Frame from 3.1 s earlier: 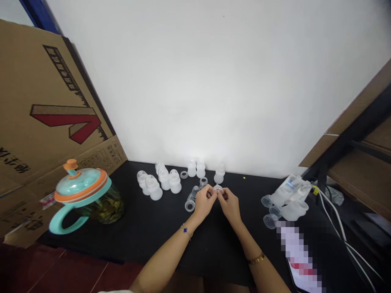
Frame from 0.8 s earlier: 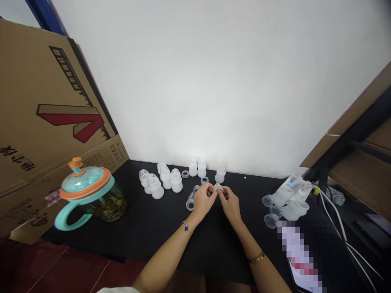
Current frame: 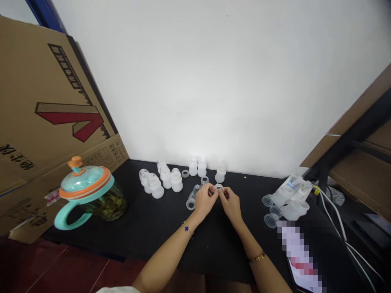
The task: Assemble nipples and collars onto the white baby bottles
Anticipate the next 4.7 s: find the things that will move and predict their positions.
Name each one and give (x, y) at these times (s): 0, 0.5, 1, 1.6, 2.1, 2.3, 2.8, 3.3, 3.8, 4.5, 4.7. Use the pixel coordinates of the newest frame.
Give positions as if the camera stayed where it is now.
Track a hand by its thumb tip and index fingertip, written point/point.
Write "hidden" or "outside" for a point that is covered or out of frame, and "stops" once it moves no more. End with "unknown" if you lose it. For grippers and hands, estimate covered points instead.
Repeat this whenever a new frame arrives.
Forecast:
left hand: (216, 190)/(215, 193) (215, 189)/(213, 192) (216, 190)/(214, 191) (217, 188)/(216, 188) (217, 188)/(218, 183) (217, 187)/(218, 184) stops
right hand: (220, 189)/(219, 193) (220, 189)/(217, 191) (219, 189)/(218, 193) (220, 190)/(219, 190) (219, 189)/(218, 187) (218, 191)/(217, 187) (218, 190)/(217, 185) (218, 190)/(217, 185) (224, 188)/(225, 182) (280, 189)/(285, 182) (286, 192)/(289, 185)

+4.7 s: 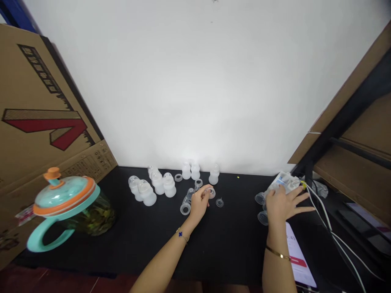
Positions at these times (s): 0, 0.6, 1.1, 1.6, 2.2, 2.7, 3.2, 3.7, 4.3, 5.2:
clear collar ring with nipple: (211, 193) (211, 191) (209, 186) (202, 184) (204, 184) (210, 188) (208, 186) (205, 184) stops
white baby bottle: (270, 191) (269, 190) (234, 181) (212, 194) (210, 196) stops
left hand: (210, 189)/(213, 188) (212, 189)/(212, 185) (210, 186)/(210, 181) (204, 184)/(201, 178) (206, 186)/(202, 179) (213, 192)/(211, 182) (211, 189)/(207, 180) (206, 185)/(202, 178) stops
right hand: (276, 189)/(278, 182) (275, 186)/(274, 182) (240, 181)/(239, 178) (215, 190)/(217, 183) (210, 194)/(213, 184) (207, 201)/(208, 195) (208, 199)/(208, 194) (208, 198)/(211, 189) (207, 199)/(209, 193) (206, 200)/(208, 197)

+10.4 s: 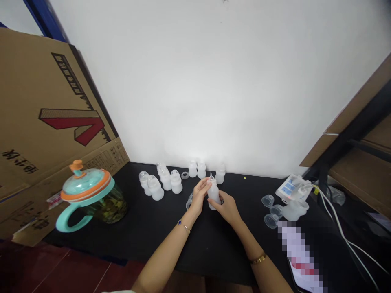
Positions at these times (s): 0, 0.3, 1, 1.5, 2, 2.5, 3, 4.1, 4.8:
clear collar ring with nipple: (212, 182) (212, 182) (211, 183) (211, 182) (212, 182) (219, 188) (219, 189) (222, 188) (223, 188)
white baby bottle: (214, 195) (214, 195) (213, 195) (213, 195) (213, 196) (217, 203) (217, 205) (218, 202) (219, 201)
left hand: (211, 183)/(211, 178) (211, 183)/(211, 178) (210, 181)/(213, 179) (208, 181)/(213, 180) (215, 186)/(215, 179) (222, 193)/(224, 185) (223, 194)/(220, 184) (225, 198)/(221, 185) (226, 199)/(221, 187)
right hand: (211, 199)/(213, 198) (211, 199)/(214, 199) (210, 200)/(212, 197) (211, 199)/(212, 197) (210, 199)/(212, 194) (225, 185)/(220, 183) (223, 188)/(219, 183) (226, 186)/(224, 185) (227, 185)/(226, 184)

